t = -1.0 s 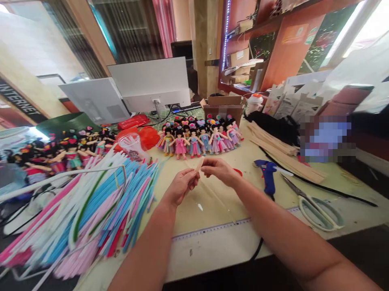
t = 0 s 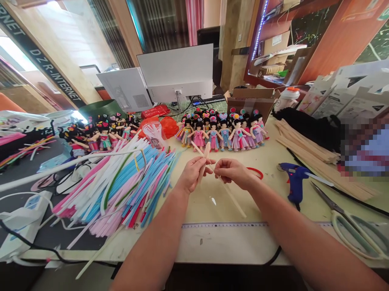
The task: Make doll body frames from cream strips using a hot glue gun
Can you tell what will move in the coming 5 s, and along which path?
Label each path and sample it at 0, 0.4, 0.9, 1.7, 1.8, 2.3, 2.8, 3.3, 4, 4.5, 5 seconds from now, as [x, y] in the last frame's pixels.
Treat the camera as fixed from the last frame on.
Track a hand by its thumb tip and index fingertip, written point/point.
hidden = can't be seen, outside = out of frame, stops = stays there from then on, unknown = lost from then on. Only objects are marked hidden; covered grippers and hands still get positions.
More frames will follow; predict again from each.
folded cream pipe-cleaner doll body: [204, 162] [201, 163] [203, 165] [196, 160] [196, 160] [196, 158] [197, 158] [196, 158] [197, 158] [195, 157] [194, 156]
long cream pipe-cleaner strip: [222, 183] [217, 182] [212, 184] [205, 179] [203, 177] [201, 156] [201, 155] [198, 156] [189, 159] stops
left hand: [208, 159]/[209, 164] [203, 157]/[205, 162] [207, 160]/[208, 163] [198, 154]/[202, 160] [198, 154]/[202, 161] [198, 154]/[202, 159] [200, 154]/[205, 160] [199, 154]/[203, 160] [201, 154]/[205, 161] [198, 153]/[202, 160] [197, 153]/[201, 159]
right hand: [213, 173]/[217, 171] [213, 170]/[209, 167] [212, 170]/[207, 172] [207, 176]/[208, 178] [206, 176]/[208, 177] [208, 171]/[212, 172] [209, 167]/[212, 171] [209, 168]/[213, 172] [206, 171]/[211, 174] stops

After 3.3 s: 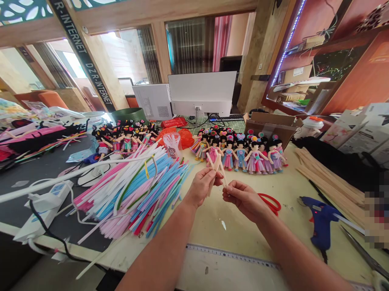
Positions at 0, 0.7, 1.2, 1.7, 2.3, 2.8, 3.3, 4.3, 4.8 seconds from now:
left hand: [218, 171]/[220, 177] [221, 172]/[223, 179] [217, 170]/[220, 177] [217, 170]/[219, 177] [216, 168]/[220, 175] [220, 166]/[218, 170] [219, 166]/[216, 170] [220, 166]/[214, 168] [218, 165]/[213, 169]

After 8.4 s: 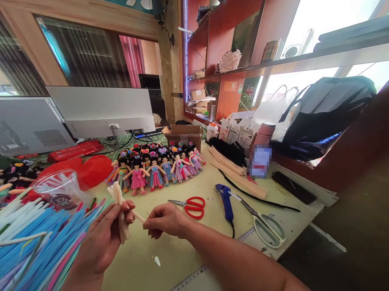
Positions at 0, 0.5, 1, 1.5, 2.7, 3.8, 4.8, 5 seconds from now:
folded cream pipe-cleaner doll body: [120, 212] [119, 212] [121, 209] [122, 215] [126, 209] [131, 208] [134, 215] [137, 216]
long cream pipe-cleaner strip: [136, 214] [136, 213] [137, 214] [136, 220] [140, 211] [141, 211] [133, 203] [135, 204]
left hand: [123, 204]/[125, 209] [124, 205]/[125, 209] [125, 206]/[129, 211] [125, 208]/[132, 212] [129, 207]/[135, 210] [133, 210]/[139, 213] [136, 209]/[141, 215] [140, 211]/[144, 216]
right hand: [135, 227]/[147, 228] [137, 222]/[148, 225] [144, 225]/[152, 226] [141, 230]/[151, 232] [146, 224]/[153, 219] [147, 224]/[152, 220] stops

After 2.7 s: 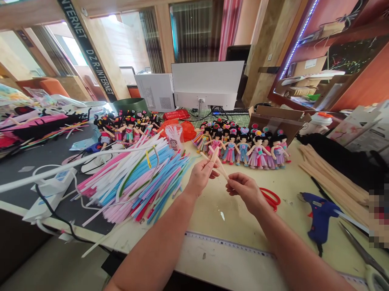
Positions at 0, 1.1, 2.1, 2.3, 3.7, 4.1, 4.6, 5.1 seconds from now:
folded cream pipe-cleaner doll body: [212, 162] [216, 164] [217, 170] [219, 172] [233, 169] [235, 169] [237, 170] [239, 172]
long cream pipe-cleaner strip: [221, 170] [223, 170] [224, 161] [226, 162] [225, 166] [229, 169] stops
left hand: [215, 162]/[218, 167] [217, 165]/[221, 171] [219, 167]/[221, 173] [221, 169]/[224, 175] [229, 172]/[229, 184] [231, 173]/[230, 185] [229, 174]/[229, 182] [231, 177]/[231, 184]
right hand: [225, 181]/[228, 181] [227, 182]/[229, 182] [234, 184]/[232, 181] [235, 183]/[234, 183] [236, 176]/[231, 177] [235, 177]/[233, 177] [232, 175]/[237, 175] [234, 178]/[228, 167]

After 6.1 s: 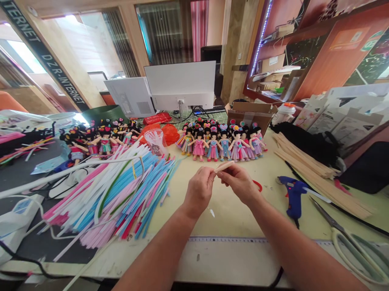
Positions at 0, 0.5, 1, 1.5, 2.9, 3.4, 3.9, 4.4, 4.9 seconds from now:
folded cream pipe-cleaner doll body: [221, 167] [221, 167] [219, 167] [217, 171] [213, 181] [223, 173] [231, 173] [229, 172] [221, 180]
long cream pipe-cleaner strip: [216, 171] [216, 171] [217, 171] [215, 173] [214, 178] [227, 158] [239, 154] [238, 153] [242, 158]
left hand: [214, 173]/[216, 177] [213, 173]/[215, 179] [217, 171]/[218, 177] [217, 175]/[217, 175] [221, 179]/[219, 177] [224, 177]/[222, 179] [229, 181]/[229, 185] [227, 181]/[229, 183] [224, 177]/[221, 174]
right hand: [216, 173]/[218, 173] [216, 172]/[219, 174] [217, 172]/[219, 174] [215, 174]/[216, 176] [219, 176]/[216, 174] [223, 164]/[220, 172] [229, 160]/[224, 167] [229, 161]/[229, 167] [225, 173]/[219, 169]

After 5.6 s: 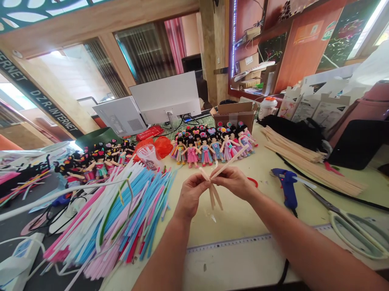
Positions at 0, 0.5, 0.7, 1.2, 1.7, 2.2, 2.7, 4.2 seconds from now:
folded cream pipe-cleaner doll body: [211, 188] [212, 185] [219, 188] [225, 196] [232, 204] [218, 182] [212, 184] [215, 182]
long cream pipe-cleaner strip: [227, 164] [223, 164] [223, 165] [222, 168] [207, 166] [196, 168] [200, 177] [208, 181]
left hand: [213, 182]/[211, 180] [213, 184]/[213, 185] [219, 189]/[220, 191] [226, 199]/[228, 186] [228, 205]/[230, 203] [216, 183]/[215, 186] [211, 183]/[210, 187] [207, 183]/[207, 187]
right hand: [210, 182]/[211, 180] [212, 184]/[213, 184] [216, 189]/[216, 189] [225, 199]/[225, 198] [227, 204]/[225, 204] [214, 183]/[218, 184] [213, 181]/[215, 184] [215, 179]/[217, 183]

